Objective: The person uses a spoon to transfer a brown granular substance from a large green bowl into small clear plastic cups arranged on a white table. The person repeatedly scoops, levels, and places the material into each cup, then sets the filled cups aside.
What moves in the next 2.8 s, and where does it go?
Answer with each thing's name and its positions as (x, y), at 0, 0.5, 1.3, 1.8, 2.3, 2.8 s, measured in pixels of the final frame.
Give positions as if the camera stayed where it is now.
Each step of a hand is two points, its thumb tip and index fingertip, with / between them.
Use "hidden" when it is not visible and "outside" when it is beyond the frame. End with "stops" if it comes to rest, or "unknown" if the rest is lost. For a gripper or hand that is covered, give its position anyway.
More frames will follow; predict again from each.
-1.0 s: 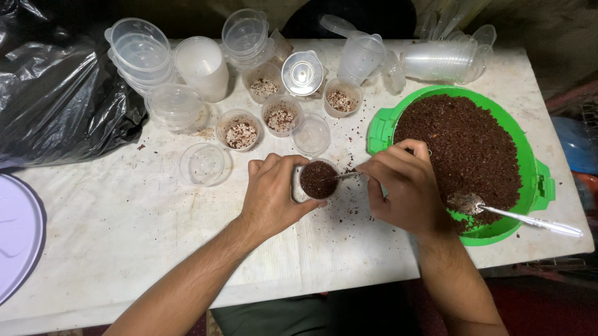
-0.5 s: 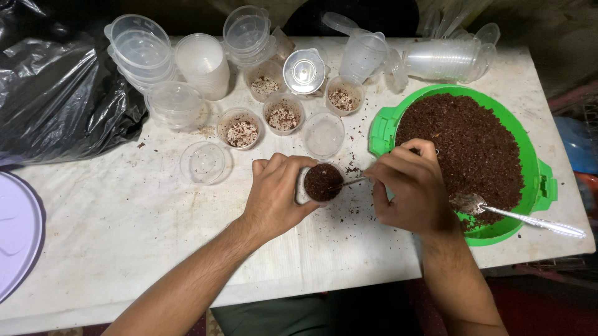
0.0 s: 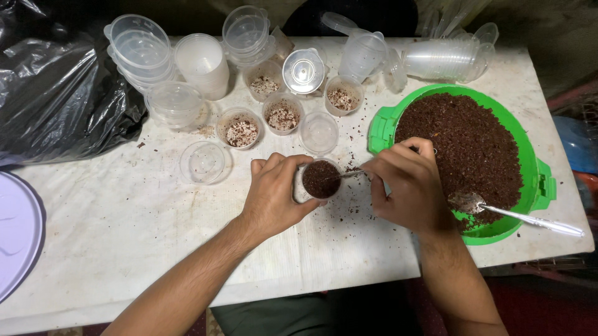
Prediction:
metal tweezers: (356, 173) (353, 179) (364, 190) (484, 211) (496, 216) (514, 241)
left hand: (317, 202)/(309, 163) (316, 203)/(304, 162) (320, 210)/(300, 160) (455, 226)/(428, 218) (473, 207)/(454, 202) (300, 161)/(299, 142)
right hand: (373, 172)/(366, 175) (364, 187)/(359, 175) (364, 204)/(368, 186) (476, 224)/(486, 207) (492, 227)/(507, 204) (376, 157)/(366, 140)

